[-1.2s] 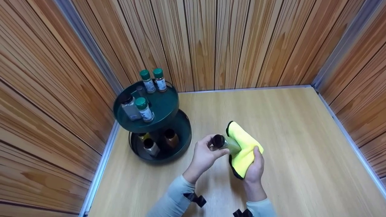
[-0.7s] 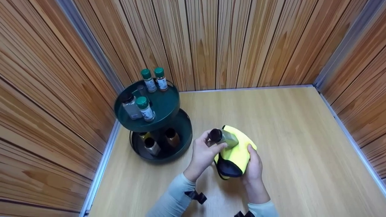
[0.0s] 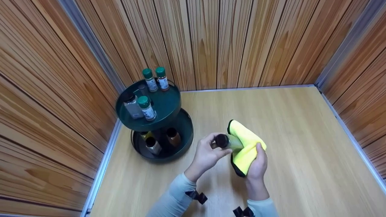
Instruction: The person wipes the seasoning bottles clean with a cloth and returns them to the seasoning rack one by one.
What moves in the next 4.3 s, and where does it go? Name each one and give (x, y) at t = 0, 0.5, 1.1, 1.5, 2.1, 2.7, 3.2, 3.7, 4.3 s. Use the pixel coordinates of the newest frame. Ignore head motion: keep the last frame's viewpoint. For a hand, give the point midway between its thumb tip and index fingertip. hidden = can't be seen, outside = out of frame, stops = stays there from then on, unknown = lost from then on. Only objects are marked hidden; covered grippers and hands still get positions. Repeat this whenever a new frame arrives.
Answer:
black-capped bottle of green seasoning: (229, 142) (225, 137) (211, 133) (203, 129) (193, 125) (187, 121) (183, 120) (182, 122) (181, 122)
yellow cloth with black trim: (246, 148) (238, 152) (245, 149) (247, 150) (248, 151) stops
left hand: (231, 143) (226, 137) (214, 134) (207, 129) (197, 123) (191, 118) (187, 121) (185, 122) (185, 123)
right hand: (257, 142) (250, 142) (259, 143) (262, 143) (263, 144) stops

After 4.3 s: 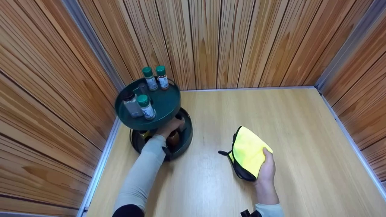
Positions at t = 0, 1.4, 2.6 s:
left hand: (184, 122) (182, 117) (185, 132)
right hand: (264, 146) (264, 147) (244, 147)

